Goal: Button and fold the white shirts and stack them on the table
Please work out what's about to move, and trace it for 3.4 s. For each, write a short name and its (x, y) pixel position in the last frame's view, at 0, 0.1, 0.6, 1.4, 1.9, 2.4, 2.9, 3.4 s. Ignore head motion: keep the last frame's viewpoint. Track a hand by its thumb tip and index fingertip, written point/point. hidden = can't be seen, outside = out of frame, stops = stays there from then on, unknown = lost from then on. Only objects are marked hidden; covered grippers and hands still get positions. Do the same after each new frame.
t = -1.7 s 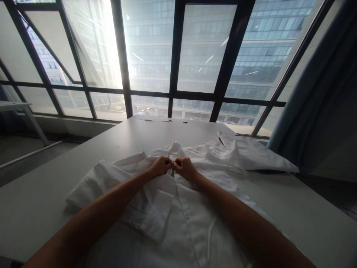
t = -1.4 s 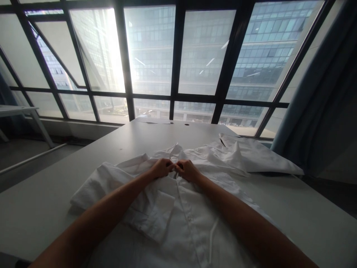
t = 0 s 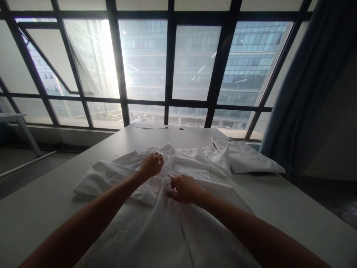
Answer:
white shirt: (167, 195) (168, 199) (166, 186) (167, 190) (167, 192) (168, 191) (167, 193) (165, 190)
left hand: (162, 164)/(162, 162) (169, 182)/(168, 176) (165, 174)/(165, 174) (172, 187)/(173, 188) (170, 190)/(171, 193) (170, 192)/(169, 195) (170, 191)/(168, 194) (170, 188)/(170, 191)
right hand: (168, 189)/(173, 188) (173, 198)/(174, 195) (171, 190)/(177, 189) (177, 186)/(175, 189) (176, 191)/(176, 192) (173, 192)/(173, 193) (172, 191)/(175, 191) (171, 189)/(177, 189)

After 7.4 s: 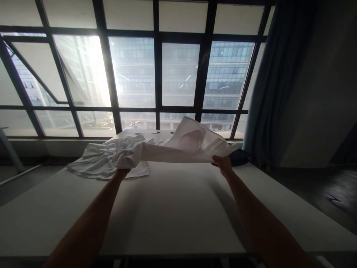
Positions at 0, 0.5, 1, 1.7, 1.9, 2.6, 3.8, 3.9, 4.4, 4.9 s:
white shirt: (181, 147) (171, 169) (183, 197) (184, 198) (181, 203) (175, 203) (166, 194) (165, 196) (173, 198) (173, 197)
right hand: (210, 155)/(212, 155) (195, 174)/(191, 167) (186, 174)/(186, 162) (206, 180)/(197, 170) (191, 191)/(177, 189) (217, 167)/(216, 169) (184, 158)/(184, 155) (171, 174)/(169, 167) (167, 167)/(170, 168) (168, 168)/(168, 169)

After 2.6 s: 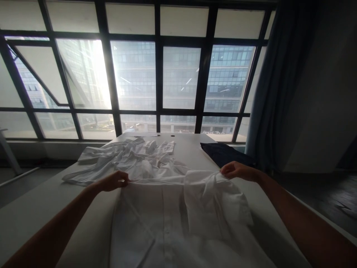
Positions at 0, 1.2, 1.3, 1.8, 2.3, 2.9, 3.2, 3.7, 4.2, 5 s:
white shirt: (176, 216) (166, 205) (165, 207) (173, 208) (174, 208) (175, 209) (174, 211) stops
left hand: (135, 182)/(130, 185) (140, 154)/(140, 155) (149, 167)/(151, 165) (167, 178)/(167, 182) (168, 174)/(167, 175) (168, 174)/(168, 175) (168, 174)/(168, 174) (167, 174)/(167, 175) (169, 172)/(168, 175) (165, 174)/(166, 174)
right hand: (222, 176)/(221, 177) (186, 164)/(185, 161) (172, 182)/(170, 174) (168, 174)/(170, 175) (169, 174)/(168, 176) (170, 172)/(168, 173) (171, 171)/(170, 173) (170, 173)/(168, 174) (170, 173)/(169, 175) (167, 174)/(168, 176)

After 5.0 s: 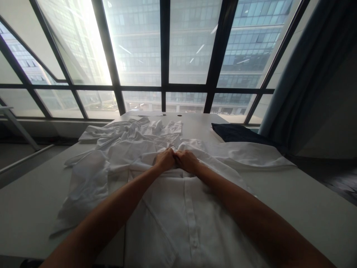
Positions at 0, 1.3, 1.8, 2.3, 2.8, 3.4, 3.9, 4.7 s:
white shirt: (181, 194) (189, 178) (188, 191) (190, 191) (190, 192) (187, 193) (186, 192) (185, 191)
left hand: (172, 155)/(173, 155) (163, 133)/(162, 130) (182, 173)/(187, 171) (184, 175)/(185, 175) (185, 177)/(183, 179) (183, 180)/(180, 183) (179, 180)/(178, 184) (181, 179)/(175, 183)
right hand: (175, 157)/(175, 158) (184, 165)/(185, 165) (189, 178)/(192, 182) (191, 176)/(189, 179) (187, 179)/(188, 181) (184, 180)/(183, 181) (183, 179)/(180, 179) (184, 176)/(178, 178)

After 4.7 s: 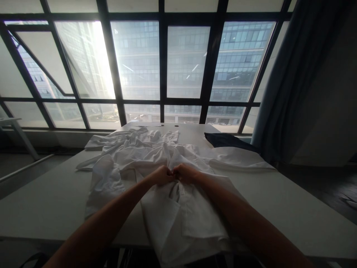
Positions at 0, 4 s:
white shirt: (178, 190) (123, 135)
dark navy shirt: (229, 141) (193, 150)
left hand: (175, 179)/(170, 183) (156, 159)/(156, 145)
right hand: (178, 177)/(173, 179) (186, 153)/(190, 158)

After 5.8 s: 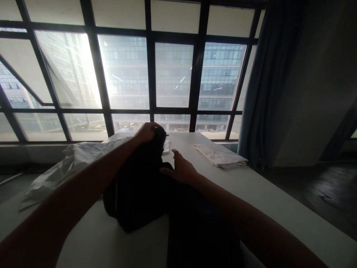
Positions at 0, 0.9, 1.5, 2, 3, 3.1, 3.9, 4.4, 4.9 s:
dark navy shirt: (167, 197) (204, 198) (190, 215) (190, 211) (192, 218) stops
left hand: (156, 130)/(160, 128) (127, 145)/(129, 147) (153, 205)/(158, 202) (175, 175)/(174, 176) (173, 177)/(173, 181) (174, 177)/(173, 181) (175, 175)/(171, 181) (174, 179)/(173, 183) (173, 179)/(173, 184)
right hand: (163, 172)/(169, 157) (213, 155)/(216, 152) (180, 177)/(184, 174) (177, 174)/(176, 174) (177, 176)/(176, 178) (177, 175)/(175, 177) (177, 177)/(174, 176) (179, 180)/(176, 180) (178, 181)/(176, 180)

